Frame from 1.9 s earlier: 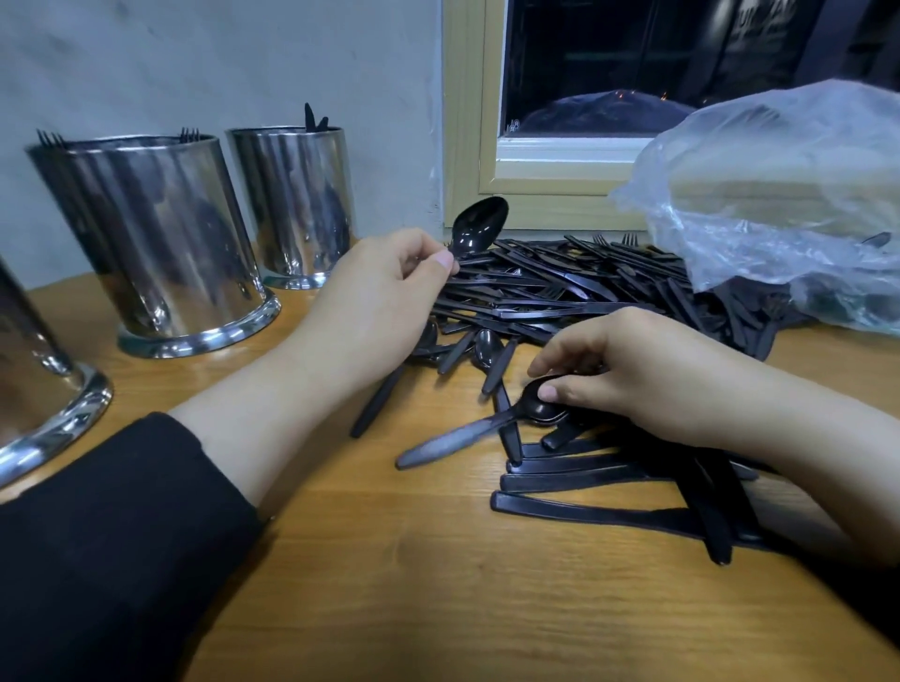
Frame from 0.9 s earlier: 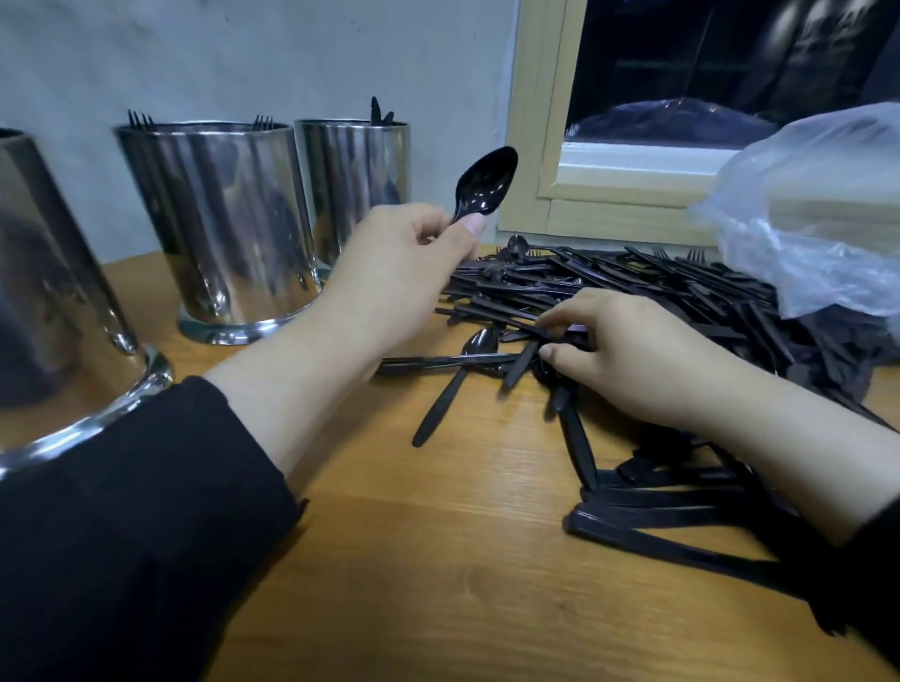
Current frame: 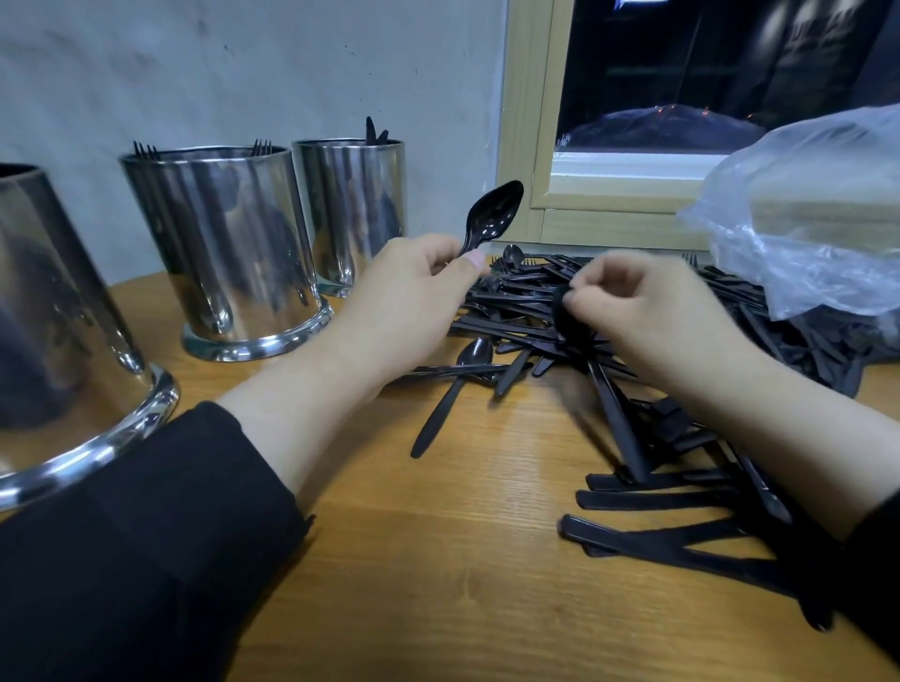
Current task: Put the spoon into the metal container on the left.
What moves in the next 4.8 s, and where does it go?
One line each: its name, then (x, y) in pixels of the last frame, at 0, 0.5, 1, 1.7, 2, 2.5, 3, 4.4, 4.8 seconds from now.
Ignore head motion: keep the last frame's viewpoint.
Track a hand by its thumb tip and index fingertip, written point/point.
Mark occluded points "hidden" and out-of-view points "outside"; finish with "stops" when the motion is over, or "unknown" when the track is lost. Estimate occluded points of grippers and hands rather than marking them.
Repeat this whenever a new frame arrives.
bunch of black plastic spoons: (474, 239) (509, 252) (465, 294) (484, 314) (491, 320) (454, 244) (493, 251) (622, 264) (721, 295)
black plastic spoon: (602, 384) (517, 261) hidden hidden hidden hidden hidden hidden hidden
black plastic spoon: (453, 392) (453, 392) (453, 392) (453, 398) (455, 396) (436, 342) (460, 362) hidden hidden
black plastic spoon: (467, 370) (467, 370) (467, 370) (467, 370) (484, 387) (488, 362) (497, 334) hidden hidden
left hand: (477, 249)/(489, 280) (513, 266)/(523, 306) (486, 322)/(439, 338) (487, 351)/(461, 360) (497, 357)/(475, 362) (456, 281)/(444, 300) (503, 289)/(501, 303) (666, 282)/(608, 325) (757, 311)/(707, 356)
right hand: (568, 294)/(574, 309) (557, 268)/(564, 271) (508, 363)/(534, 385) (514, 361)/(526, 362) (508, 388)/(513, 367) (552, 327)/(545, 324) (552, 281)/(542, 271) (783, 237)/(738, 262) (854, 455)/(830, 432)

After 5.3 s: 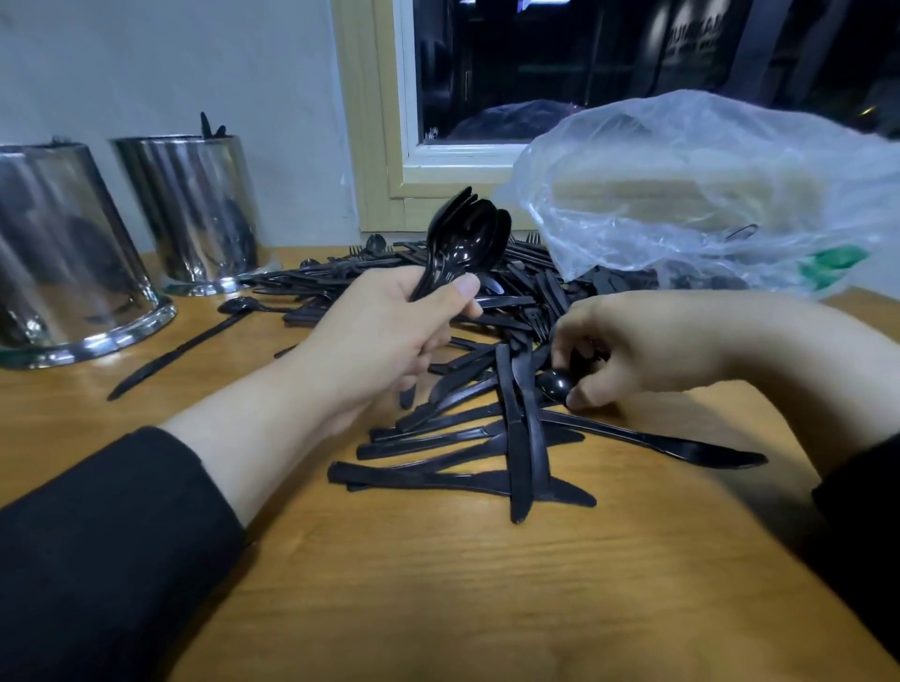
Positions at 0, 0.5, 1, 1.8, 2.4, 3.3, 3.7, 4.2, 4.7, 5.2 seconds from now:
bunch of black plastic spoons: (450, 262) (424, 241) (413, 220) (424, 251) (432, 255) (379, 224) (450, 294) (417, 268) (400, 274) (401, 272)
black plastic spoon: (543, 385) (520, 336) (508, 292) (455, 255) (466, 262) hidden hidden hidden hidden hidden
bunch of black plastic forks: hidden hidden hidden hidden hidden (488, 286) (489, 326) (470, 277) (457, 266) (458, 265)
left hand: (469, 277)/(473, 317) (447, 257)/(450, 291) (432, 240)/(446, 269) (476, 277)/(426, 313) (477, 285)/(430, 316) (407, 220)/(413, 287) (465, 307)/(432, 352) (439, 287)/(424, 340) (427, 285)/(423, 325) (428, 284)/(419, 329)
right hand: (559, 409)/(557, 376) (571, 311)/(566, 305) (601, 271)/(561, 241) (566, 313)/(560, 325) (557, 336)/(594, 334) (523, 310)/(531, 310) (509, 336)/(509, 330) (577, 337)/(571, 321) (581, 355)/(578, 340) (575, 352)/(573, 340)

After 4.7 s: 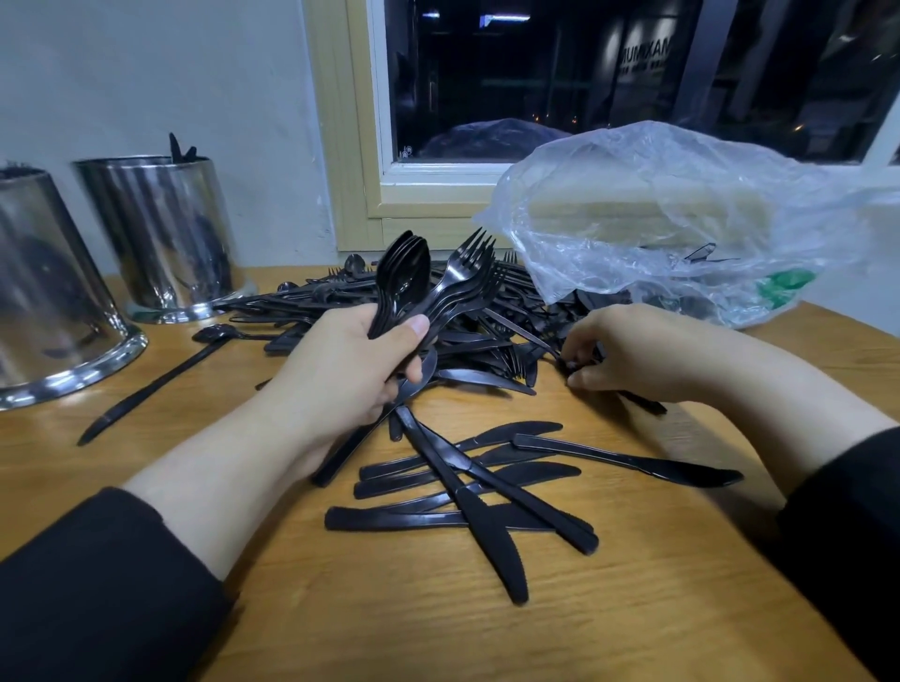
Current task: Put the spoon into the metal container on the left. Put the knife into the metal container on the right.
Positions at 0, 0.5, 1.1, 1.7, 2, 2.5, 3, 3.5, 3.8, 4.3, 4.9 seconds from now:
bunch of black plastic spoons: (391, 307) (393, 305) (375, 286) (408, 291) (423, 298) (424, 308) (440, 320) (450, 317) (390, 269) outside outside
bunch of black plastic forks: (447, 298) (449, 296) (431, 274) (466, 286) (480, 285) (492, 287) (498, 330) (513, 319) (458, 278) (81, 132) outside
black plastic fork: hidden hidden (521, 316) (495, 304) (483, 306) (508, 290) (507, 304) hidden hidden hidden hidden
left hand: (418, 317)/(415, 356) (419, 315)/(412, 360) (400, 288)/(399, 343) (428, 304)/(420, 346) (449, 310)/(438, 365) (456, 328)/(437, 376) (464, 347)/(440, 385) (472, 344)/(444, 389) (404, 267)/(415, 327) outside outside
right hand: (566, 377)/(561, 362) (560, 375)/(557, 362) (575, 299)/(558, 305) (562, 298)/(526, 275) (532, 268)/(551, 275) (557, 258)/(584, 273) (539, 284)/(583, 296) (514, 247)/(498, 281) (468, 201)/(462, 245) outside/(59, 70) outside

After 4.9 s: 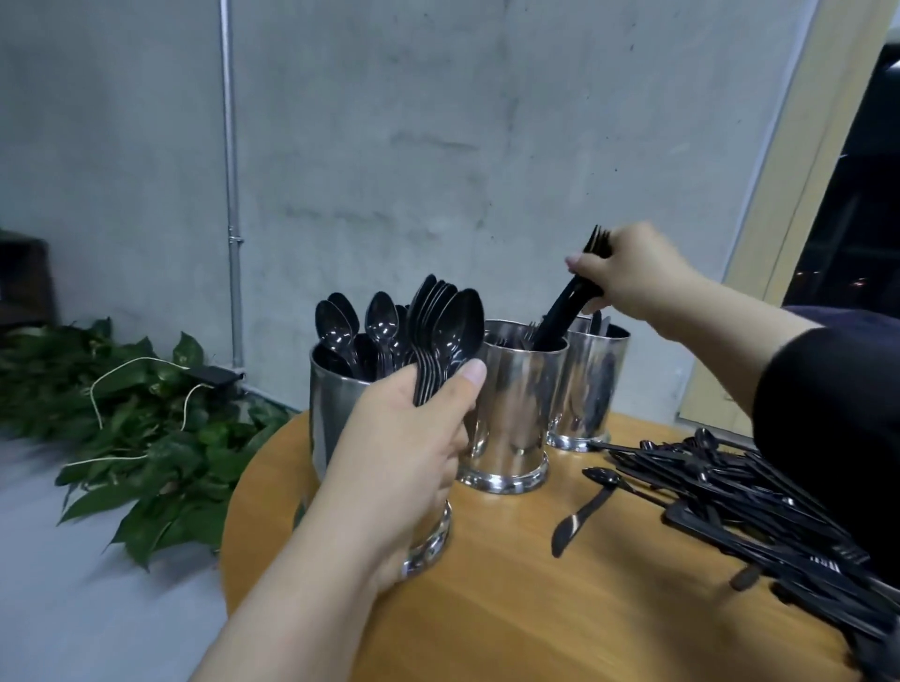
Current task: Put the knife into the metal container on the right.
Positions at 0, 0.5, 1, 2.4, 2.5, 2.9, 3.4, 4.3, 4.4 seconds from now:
bunch of black plastic spoons: (436, 359) (433, 370) (460, 377) (400, 357) (400, 357) hidden hidden hidden hidden
bunch of black plastic forks: (574, 295) (546, 334) stops
left hand: (477, 360)/(441, 408) (472, 379)/(457, 433) (510, 404)/(496, 461) (770, 521)/(761, 530) (879, 638)/(841, 612) outside/(867, 573) outside outside outside
right hand: (571, 257)/(585, 275) (553, 248)/(551, 251) (434, 323)/(426, 320) (855, 526)/(808, 503) outside/(895, 571) outside outside outside outside

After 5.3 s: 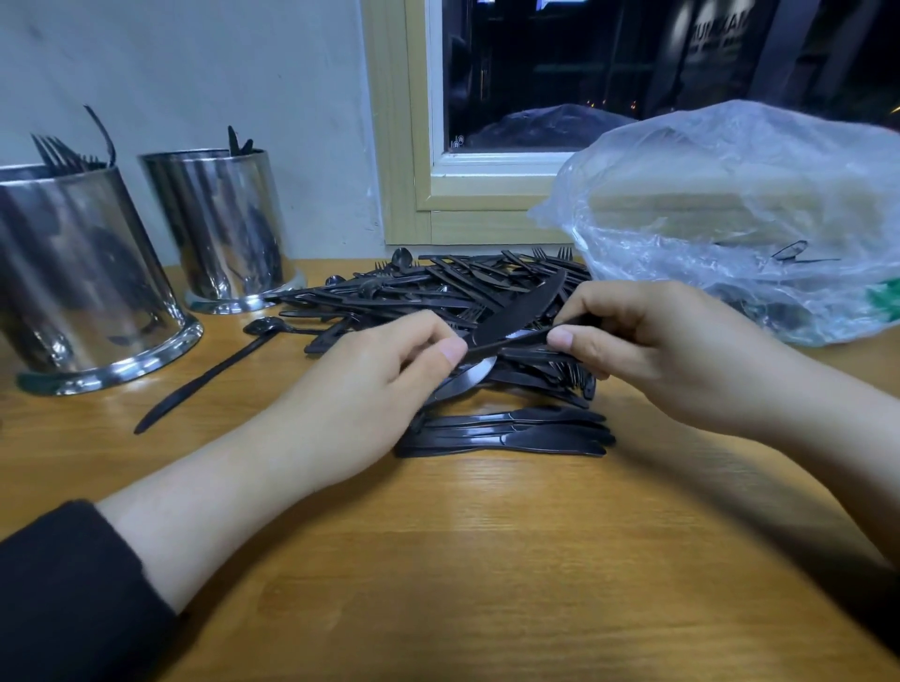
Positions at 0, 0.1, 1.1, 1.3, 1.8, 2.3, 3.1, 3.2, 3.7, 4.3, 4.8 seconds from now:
bunch of black plastic knives: (506, 433) (506, 433) (506, 433) (506, 433) (506, 433) (506, 433) (493, 433) (494, 433) (499, 440) (493, 439) (496, 375)
black plastic knife: (523, 340) (522, 337) (455, 248) (478, 275) (323, 282) hidden hidden hidden hidden hidden hidden
black plastic knife: (485, 335) (484, 334) (466, 241) (487, 289) (354, 275) hidden hidden hidden hidden hidden hidden
black plastic knife: hidden hidden (496, 354) (511, 342) (428, 403) (448, 339) hidden hidden hidden hidden hidden
left hand: (457, 340)/(453, 379) (466, 344)/(459, 378) (478, 278)/(485, 332) (492, 307)/(507, 341) (361, 297)/(376, 286) (410, 309)/(420, 346) (435, 326)/(438, 356) (423, 316)/(431, 353) (431, 313)/(446, 346) (464, 346)/(472, 391) (497, 398)/(484, 414)
right hand: (557, 336)/(558, 354) (552, 332)/(558, 355) (522, 351)/(503, 352) (512, 335)/(517, 332) (493, 387)/(450, 357) (468, 330)/(463, 328) (514, 455)/(503, 413) (515, 452)/(511, 421) (521, 457)/(529, 441) (520, 452)/(527, 433) (503, 399)/(504, 385)

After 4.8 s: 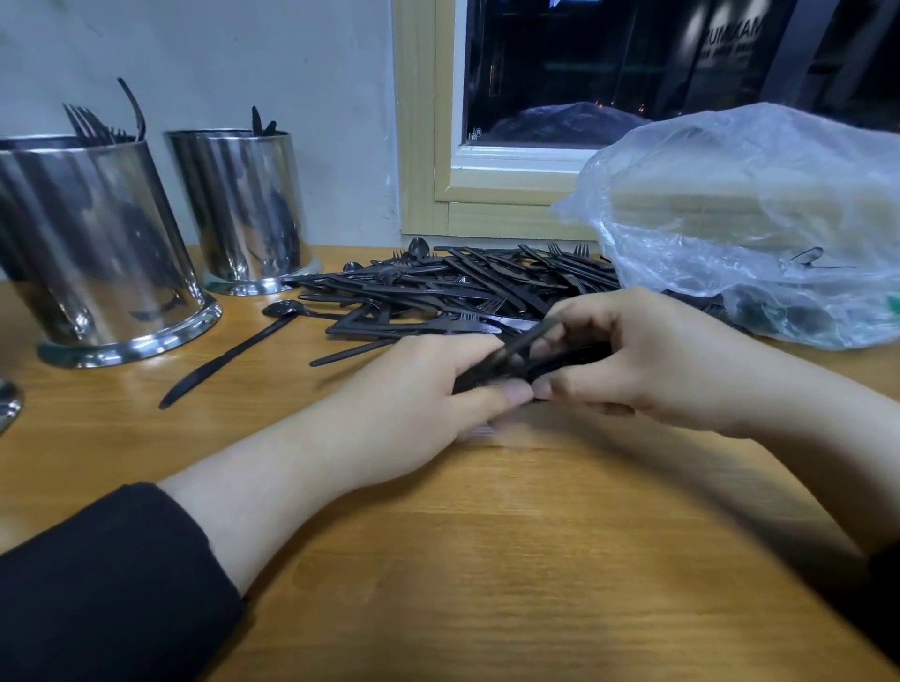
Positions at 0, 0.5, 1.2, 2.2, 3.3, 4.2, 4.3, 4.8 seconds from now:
bunch of black plastic knives: (517, 366) (373, 270) (383, 277) (449, 286) (448, 281) (404, 277) (403, 272) (441, 275)
black plastic knife: hidden (500, 369) (494, 369) (495, 319) (457, 274) hidden hidden hidden
black plastic knife: hidden hidden hidden (530, 387) (530, 387) (519, 362) (521, 329) (524, 273)
left hand: (528, 386)/(512, 402) (408, 274)/(400, 290) (421, 278)/(395, 318) (457, 304)/(465, 317) (454, 295)/(469, 306) (429, 284)/(434, 332) (430, 280)/(435, 329) (469, 295)/(491, 309)
right hand: (534, 387)/(535, 373) (555, 369)/(557, 348) (537, 384)/(528, 370) (533, 312)/(519, 302) (524, 308)/(520, 301) (505, 375)/(505, 372) (509, 348)/(512, 350) (539, 266)/(542, 276)

